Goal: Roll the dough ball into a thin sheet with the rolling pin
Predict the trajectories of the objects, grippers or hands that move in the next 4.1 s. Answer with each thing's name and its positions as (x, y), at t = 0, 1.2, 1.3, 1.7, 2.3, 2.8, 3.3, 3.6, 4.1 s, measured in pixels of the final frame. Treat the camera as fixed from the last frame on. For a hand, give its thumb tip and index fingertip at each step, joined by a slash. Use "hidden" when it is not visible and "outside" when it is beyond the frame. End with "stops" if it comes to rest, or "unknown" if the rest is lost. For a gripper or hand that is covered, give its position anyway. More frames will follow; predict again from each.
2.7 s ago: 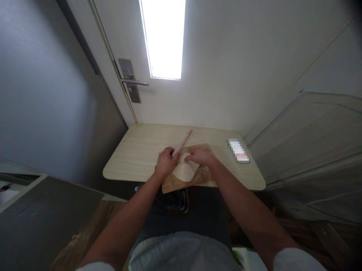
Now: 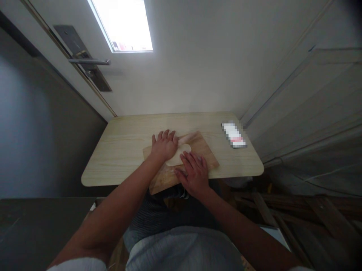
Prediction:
wooden rolling pin: (173, 145) (176, 148) (176, 149) (177, 152) (178, 148) (178, 150) (178, 158) (179, 154) (179, 146)
left hand: (177, 138)/(175, 132) (180, 143)/(179, 135) (181, 145)/(180, 136) (186, 156)/(185, 142) (182, 142)/(182, 136) (182, 144)/(183, 136) (189, 163)/(189, 147) (188, 155)/(187, 144) (186, 138)/(185, 131)
right hand: (177, 170)/(180, 156) (178, 176)/(180, 160) (181, 175)/(181, 160) (183, 177)/(185, 160) (183, 181)/(186, 165) (182, 180)/(189, 161) (191, 180)/(191, 172) (190, 181)/(190, 171) (189, 181)/(190, 169)

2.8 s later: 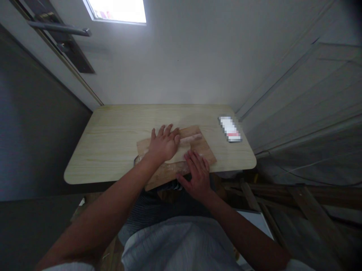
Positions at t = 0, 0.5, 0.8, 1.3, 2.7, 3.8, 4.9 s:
wooden rolling pin: (174, 144) (174, 153) (175, 149) (175, 140) (175, 148) (173, 139) (145, 141)
flattened pale dough: (177, 152) (177, 152) (177, 152) (177, 152) (177, 152) (177, 152) (169, 153)
left hand: (178, 138)/(179, 129) (186, 158)/(186, 141) (185, 149)/(183, 137) (182, 131)/(181, 124) (187, 148)/(184, 134) (183, 140)/(180, 136) (146, 133)/(150, 137)
right hand: (178, 175)/(185, 156) (188, 175)/(188, 168) (187, 176)/(187, 166) (186, 176)/(187, 165) (188, 173)/(187, 165) (180, 169)/(180, 158) (172, 162)/(176, 144)

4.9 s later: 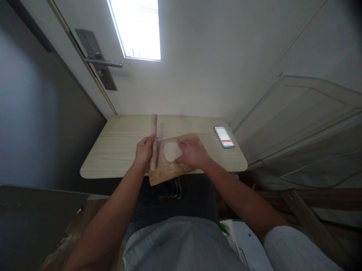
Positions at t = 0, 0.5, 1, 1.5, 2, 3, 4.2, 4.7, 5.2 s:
wooden rolling pin: (154, 142) (152, 144) (151, 145) (152, 144) (152, 144) (163, 138) (177, 146) (177, 146) (174, 145)
flattened pale dough: (173, 152) (172, 150) (173, 144) (177, 150) (175, 151) (176, 150) (179, 151) stops
left hand: (155, 135)/(157, 140) (153, 136)/(155, 141) (152, 136)/(154, 142) (152, 136)/(155, 143) (153, 136)/(155, 142) (167, 134)/(166, 140) (177, 149)/(173, 145) (172, 146)/(171, 142) (170, 145)/(169, 140)
right hand: (175, 163)/(178, 148) (173, 160)/(175, 152) (177, 148)/(178, 144) (177, 146)/(177, 147) (173, 152)/(174, 148) (182, 148)/(181, 152) (189, 145)/(189, 142) (188, 148)/(188, 143) (181, 136)/(179, 132)

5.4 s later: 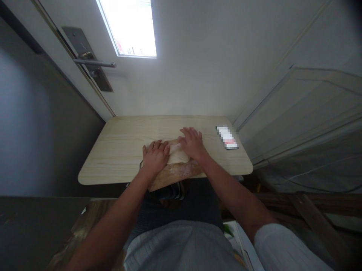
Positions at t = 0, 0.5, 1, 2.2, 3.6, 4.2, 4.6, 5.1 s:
wooden rolling pin: (172, 148) (176, 149) (177, 144) (179, 148) (178, 148) (180, 148) (178, 142) (178, 144)
left hand: (168, 148)/(168, 143) (175, 144)/(174, 137) (177, 138)/(178, 130) (191, 140)/(190, 132) (191, 138)/(188, 133) (192, 140)/(189, 135) (186, 130)/(185, 126) (187, 132)/(186, 130)
right hand: (181, 137)/(180, 130) (176, 172)/(180, 157) (175, 174)/(179, 158) (175, 174)/(180, 159) (177, 173)/(178, 162) stops

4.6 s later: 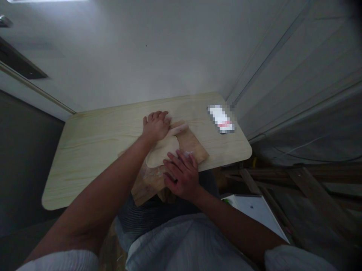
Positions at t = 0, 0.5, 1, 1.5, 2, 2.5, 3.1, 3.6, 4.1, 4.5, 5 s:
wooden rolling pin: (162, 135) (163, 137) (164, 141) (164, 144) (164, 141) (165, 146) (163, 142) (161, 142) (160, 140) (154, 141) (153, 142)
left hand: (169, 118)/(168, 113) (171, 122)/(171, 118) (177, 128)/(177, 122) (177, 129)/(177, 122) (178, 127)/(175, 121) (175, 128)/(175, 125) (165, 118)/(167, 118) (161, 119)/(164, 119) (151, 112)/(161, 117) (153, 149)/(151, 143) (150, 148)/(148, 144)
right hand: (165, 175)/(164, 163) (166, 175)/(163, 163) (165, 175)/(164, 163) (165, 176)/(163, 164) (166, 175)/(163, 164) (166, 176)/(164, 164) (165, 175)/(163, 164) (165, 176)/(164, 164) (165, 176)/(163, 164) (171, 159)/(168, 149) (168, 137)/(168, 136)

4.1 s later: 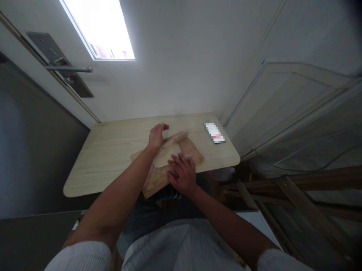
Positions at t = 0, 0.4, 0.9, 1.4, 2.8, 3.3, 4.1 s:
wooden rolling pin: (166, 145) (162, 145) (161, 146) (155, 142) (164, 152) (165, 149) (172, 152)
flattened pale dough: (167, 155) (167, 155) (167, 157) (168, 158) (171, 163) stops
left hand: (163, 123)/(169, 127) (161, 151)/(159, 147) (158, 150)/(157, 148) (152, 146)/(152, 146) (162, 157)/(159, 155) (171, 147)/(171, 144) (175, 146)/(171, 138)
right hand: (169, 173)/(168, 163) (174, 159)/(173, 151) (172, 143)/(172, 143) (165, 150)/(171, 149) (181, 156)/(183, 149) (172, 168)/(173, 160) (177, 173)/(174, 166)

